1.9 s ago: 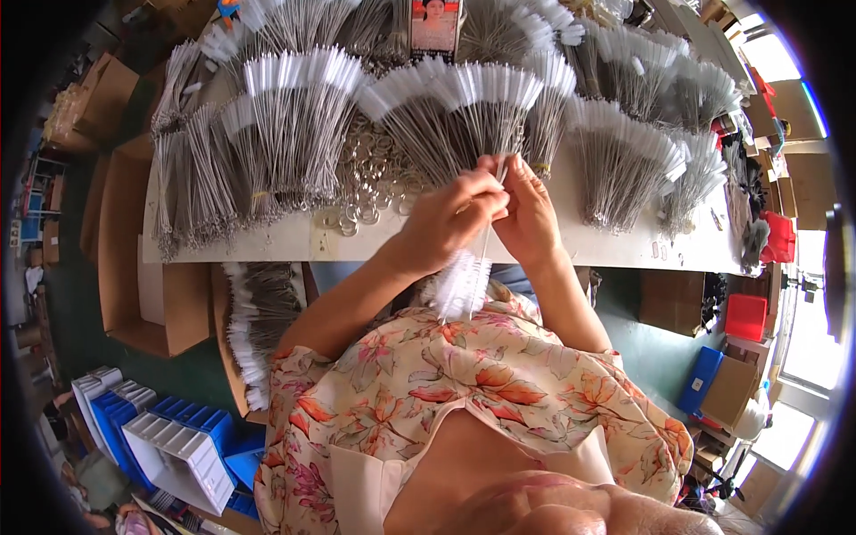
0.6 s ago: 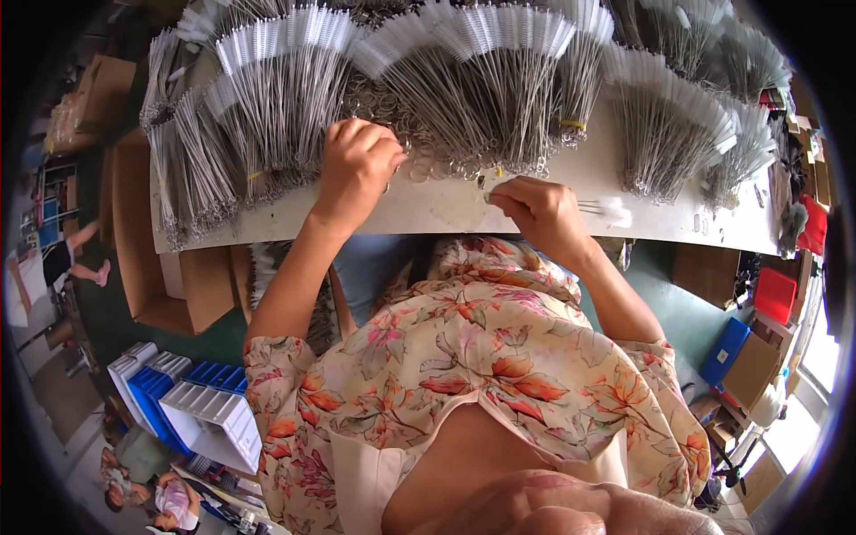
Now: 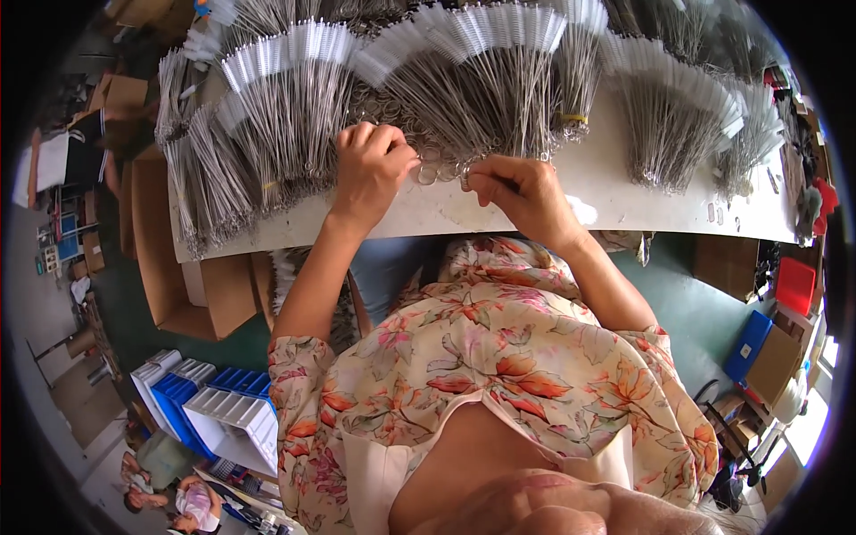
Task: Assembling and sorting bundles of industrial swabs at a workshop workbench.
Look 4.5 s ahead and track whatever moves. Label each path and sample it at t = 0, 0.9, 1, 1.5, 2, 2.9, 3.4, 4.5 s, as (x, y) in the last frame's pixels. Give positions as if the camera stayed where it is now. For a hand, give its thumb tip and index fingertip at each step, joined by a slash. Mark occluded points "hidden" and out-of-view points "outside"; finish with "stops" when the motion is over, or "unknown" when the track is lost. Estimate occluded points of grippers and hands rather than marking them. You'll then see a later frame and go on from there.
bunch of white-tipped wire brushes: (548, 201) (503, 210) (508, 211) (514, 201) (432, 206) (500, 189) stops
metal key ring: (416, 159) (421, 181) (421, 185) (400, 211) stops
bunch of thin white-tipped wire brushes: hidden hidden hidden hidden hidden hidden outside (749, 124)
left hand: (414, 162)/(412, 155) (402, 174)/(407, 159) (409, 182)/(417, 165) (400, 221)/(401, 179) (379, 207)/(382, 176) (292, 103)/(286, 104) (212, 173)/(206, 178) (173, 161)/(181, 146)
right hand: (480, 182)/(472, 182) (433, 221)/(428, 218) (434, 230)/(430, 223) (431, 249)/(423, 228) (409, 211)/(406, 207) (410, 76)/(418, 69) (593, 9)/(591, 12) (755, 136)/(752, 126)

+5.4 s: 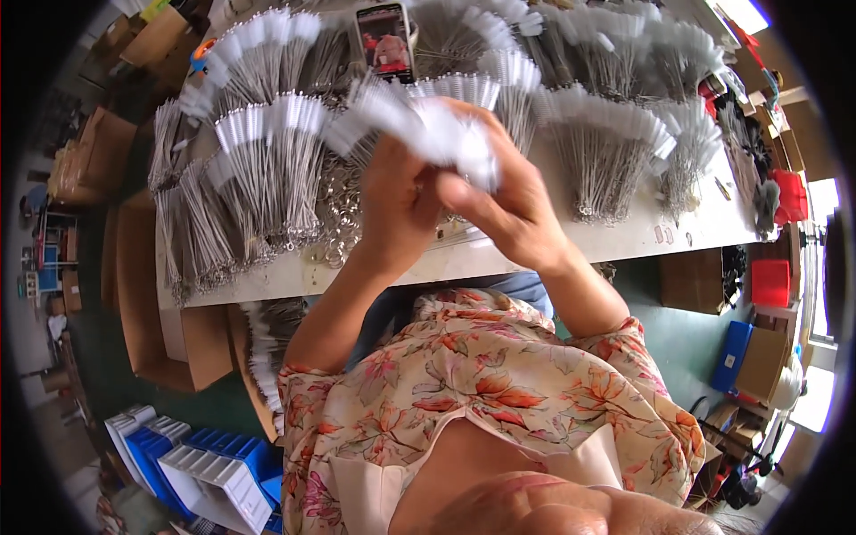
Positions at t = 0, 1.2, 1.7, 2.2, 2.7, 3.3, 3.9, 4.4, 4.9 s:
bunch of white-tipped wire brushes: (461, 238) (461, 238) (461, 238) (433, 251) (393, 269) (403, 239) (402, 246) (376, 264) (326, 310)
metal key ring: hidden hidden (371, 264) (357, 253) (379, 264) (394, 223) (386, 231) (362, 257) (307, 290)
bunch of thin white-tipped wire brushes: (428, 138) (551, 252) (470, 256) (455, 256) (418, 272) (403, 227) (402, 245) (376, 264) (326, 310)
left hand: (452, 174)/(454, 146) (428, 277)/(409, 251) (362, 263)/(356, 262) (347, 262)/(356, 254) (368, 267)/(380, 250) (380, 232)/(381, 203) (370, 224)/(371, 204) (352, 246)/(346, 228) (285, 278)/(304, 269)
right hand: (450, 187)/(430, 138) (498, 265)/(496, 262) (405, 280)/(400, 279) (400, 273)/(395, 268) (415, 271)/(410, 278) (409, 214)/(401, 220) (402, 229)/(397, 223) (382, 250)/(377, 245) (343, 290)/(338, 278)

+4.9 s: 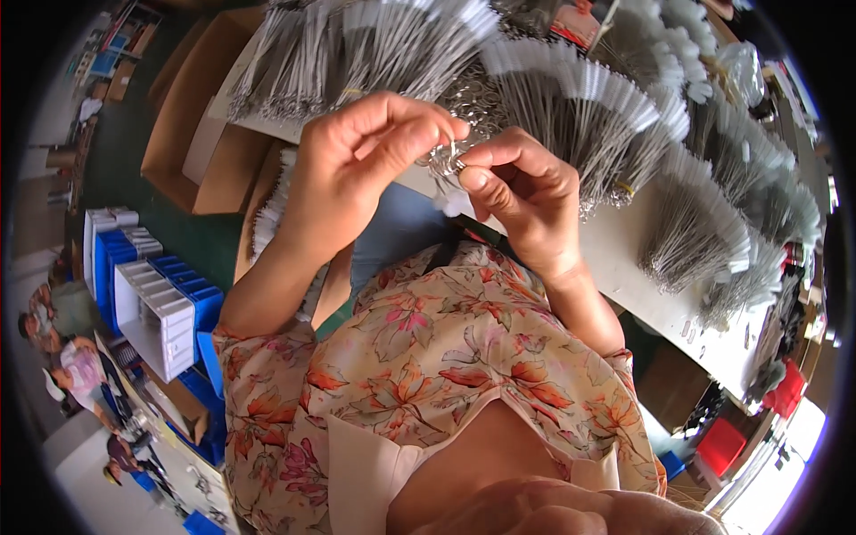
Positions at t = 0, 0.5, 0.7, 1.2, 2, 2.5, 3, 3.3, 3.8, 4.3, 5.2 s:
bunch of white-tipped wire brushes: (448, 185) (299, 205) (304, 235) (307, 241) hidden hidden hidden hidden hidden hidden hidden
metal key ring: (447, 151) (345, 168) hidden hidden hidden hidden hidden hidden hidden hidden hidden
bunch of thin white-tipped wire brushes: (448, 185) (299, 205) (303, 235) (307, 241) hidden hidden hidden hidden hidden hidden hidden
bunch of white-tipped wire brushes: hidden hidden hidden hidden hidden hidden hidden (747, 171) (787, 173) (688, 96) (762, 100)
left hand: (426, 125)/(445, 132) (337, 170)/(339, 166) (363, 211)/(362, 211) (363, 235)/(355, 230) outside outside outside outside outside (307, 81)/(335, 71) (497, 75)/(514, 64)
right hand: (464, 180)/(464, 166) (425, 189)/(418, 179) (450, 213)/(446, 210) (450, 205)/(445, 198) (688, 106)/(679, 97) (638, 41)/(644, 46) (768, 76)/(764, 76) (748, 174)/(750, 168) (795, 164)/(793, 168) (690, 114)/(695, 114) (747, 86)/(725, 68)

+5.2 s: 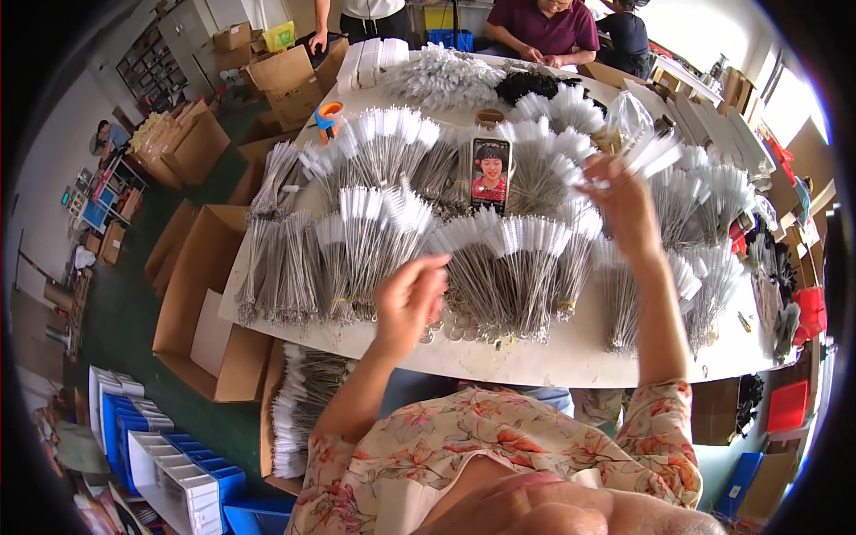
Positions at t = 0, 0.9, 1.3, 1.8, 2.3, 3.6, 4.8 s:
bunch of white-tipped wire brushes: (631, 167) (539, 341) (506, 414) (575, 387) (512, 378) (462, 355) (488, 361)
metal key ring: hidden hidden hidden (457, 333) (451, 324) (449, 336) (439, 355)
left hand: (439, 273)/(448, 260) (479, 350)/(453, 266) (464, 403)/(459, 387) (458, 335)/(454, 331) (444, 316)/(452, 321) (445, 332)/(455, 310) (336, 227)/(336, 220)
right hand: (616, 168)/(596, 166) (494, 324)/(486, 324) (468, 389)/(465, 398) (516, 368)/(517, 368) (466, 343)/(462, 339) (465, 337)/(462, 338) (475, 253)/(475, 256)

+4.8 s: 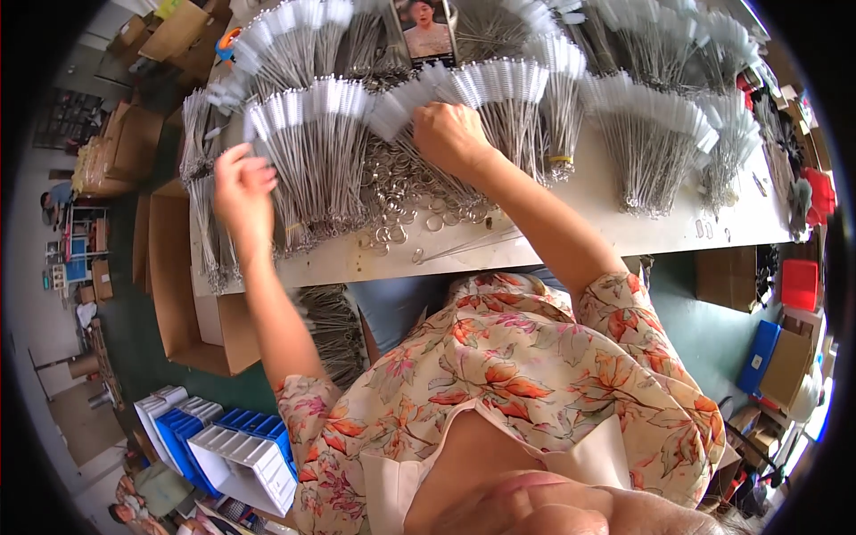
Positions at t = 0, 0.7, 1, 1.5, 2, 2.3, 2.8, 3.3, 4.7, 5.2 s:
bunch of white-tipped wire brushes: (475, 245) (475, 245) (475, 245) (475, 245) (475, 245) (475, 245) (475, 245) (475, 245) (475, 245) (446, 248)
metal key ring: (417, 255) (417, 255) (417, 255) (417, 255) (417, 255) (417, 255) hidden hidden (412, 253) (435, 247)
bunch of thin white-tipped wire brushes: hidden (648, 104) (655, 118) (759, 132) (725, 123) (754, 113) (463, 159) (522, 209) (500, 244) (472, 257)
left hand: (252, 160)/(251, 152) (222, 217)/(224, 225) (218, 222)/(220, 229) (179, 204)/(182, 193) (204, 226)/(216, 220) (229, 234)/(247, 221) (477, 182)/(473, 153) (498, 220)/(498, 189) (395, 244)/(399, 233) (422, 246)/(436, 232)
right hand: (426, 122)/(428, 126) (648, 115)/(645, 113) (645, 128)/(651, 132) (762, 127)/(756, 122) (716, 120)/(720, 123) (746, 115)/(748, 113) (454, 194)/(441, 151) (541, 120)/(517, 126) (436, 262)/(435, 256) (463, 253)/(458, 259)

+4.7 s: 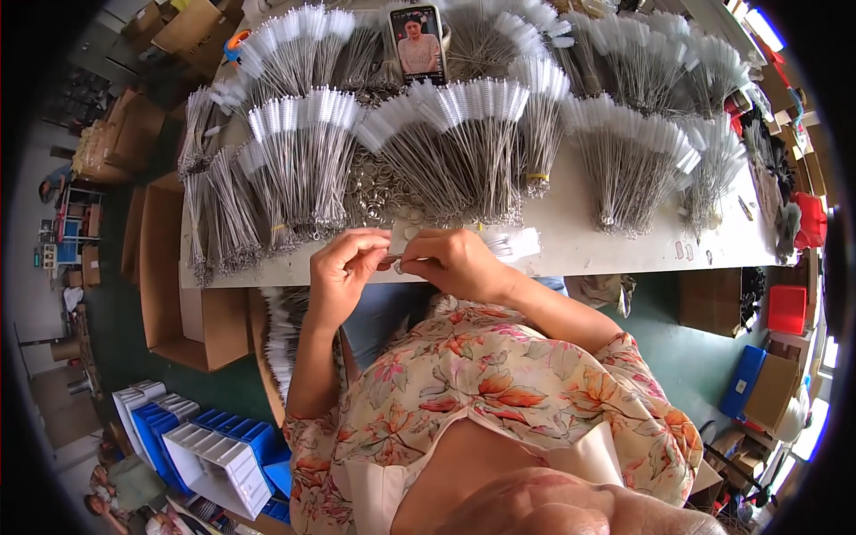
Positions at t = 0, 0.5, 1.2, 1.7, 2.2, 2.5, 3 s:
bunch of white-tipped wire brushes: (488, 245) (422, 254) (424, 244) (431, 261) (399, 259) (350, 272) (303, 268)
metal key ring: (389, 257) (409, 249) (411, 228) (389, 238) (372, 264) (337, 269) (265, 280)
bunch of thin white-tipped wire brushes: (475, 254) (445, 263) (422, 242) (426, 260) (389, 264) (337, 285) (281, 292)
left hand: (374, 247)/(378, 237) (398, 248)/(412, 235) (398, 232)/(405, 200) (374, 223)/(386, 226) (366, 251)/(369, 243) (322, 260)/(340, 250) (249, 277)/(261, 262)
right hand: (412, 267)/(411, 262) (437, 259)/(432, 265) (429, 244)/(426, 240) (419, 240)/(416, 240) (397, 254)/(393, 251) (367, 268)/(362, 259) (300, 283)/(294, 256)

